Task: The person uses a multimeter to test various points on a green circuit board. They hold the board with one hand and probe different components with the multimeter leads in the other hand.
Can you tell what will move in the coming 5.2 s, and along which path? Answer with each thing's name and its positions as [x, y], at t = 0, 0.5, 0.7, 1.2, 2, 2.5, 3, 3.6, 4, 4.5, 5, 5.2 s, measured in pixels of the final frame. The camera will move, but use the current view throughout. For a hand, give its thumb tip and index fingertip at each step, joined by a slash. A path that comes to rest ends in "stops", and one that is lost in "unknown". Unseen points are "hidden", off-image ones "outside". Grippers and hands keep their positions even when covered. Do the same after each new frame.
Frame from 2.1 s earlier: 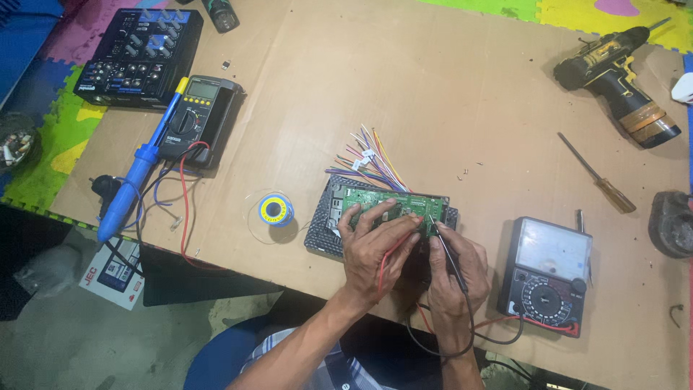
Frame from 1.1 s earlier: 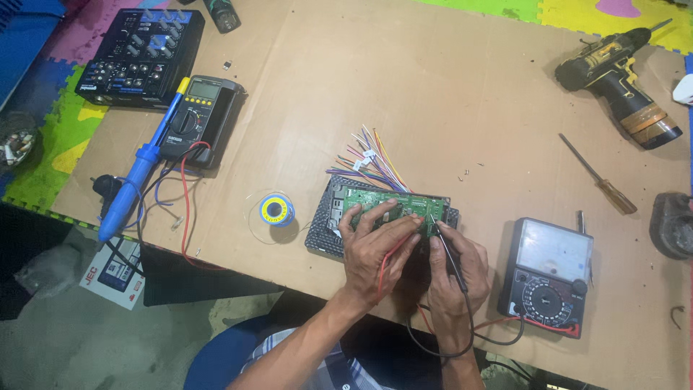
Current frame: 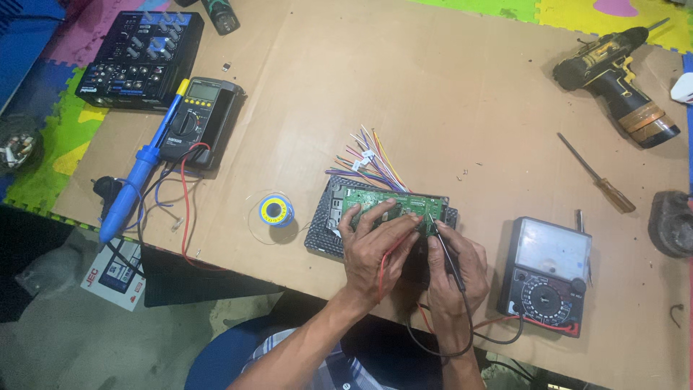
right hand: [434, 240]/[441, 228] [443, 233]/[445, 222] stops

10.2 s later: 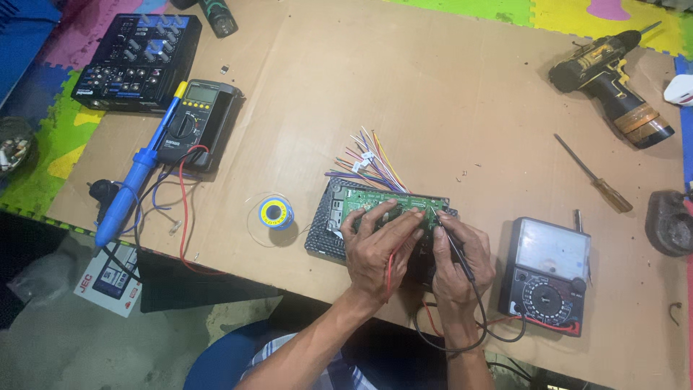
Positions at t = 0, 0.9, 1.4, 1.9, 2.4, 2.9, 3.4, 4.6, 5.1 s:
black multimeter probe: [456, 247] [455, 248] [455, 249] [464, 250] [469, 242] stops
red multimeter probe: [404, 239] [404, 238] [405, 238] [395, 252] [413, 219] stops
left hand: [421, 229]/[423, 216] [421, 227]/[421, 213] [422, 228]/[423, 214] [412, 237]/[416, 225] [434, 212]/[433, 207] [431, 215]/[432, 208] stops
right hand: [441, 226]/[443, 220] [440, 227]/[443, 220] [440, 228]/[442, 220] [450, 233]/[455, 221] [449, 222]/[457, 219] [447, 221]/[451, 221] stops

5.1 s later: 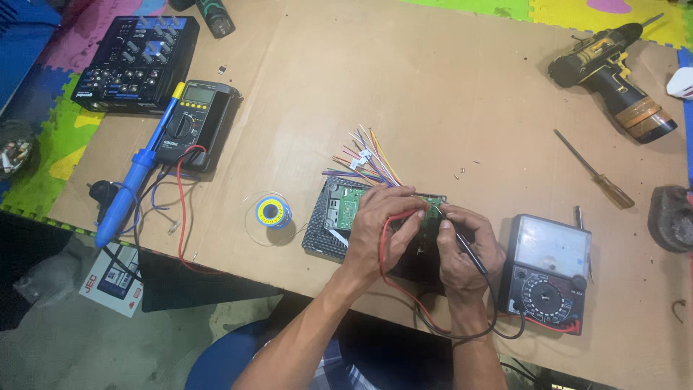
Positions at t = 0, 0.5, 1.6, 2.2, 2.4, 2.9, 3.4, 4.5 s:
black multimeter probe: [465, 241] [463, 239] [464, 240] [471, 241] [472, 241] [472, 243] [472, 252] [456, 277]
red multimeter probe: [405, 214] [405, 214] [405, 215] [407, 220] [406, 219] [405, 220] [404, 224] [387, 267]
left hand: [424, 212]/[426, 206] [424, 213]/[427, 206] [425, 214]/[427, 207] [425, 218]/[428, 211] [425, 219]/[428, 211] [424, 219]/[429, 211] [423, 224]/[427, 217] [406, 258]/[409, 247]
right hand: [445, 218]/[449, 220] [448, 218]/[449, 219] [447, 217]/[449, 218] [449, 219]/[451, 220] [451, 218]/[452, 219] [450, 221]/[453, 220] [451, 230]/[452, 231] [436, 260]/[445, 247]

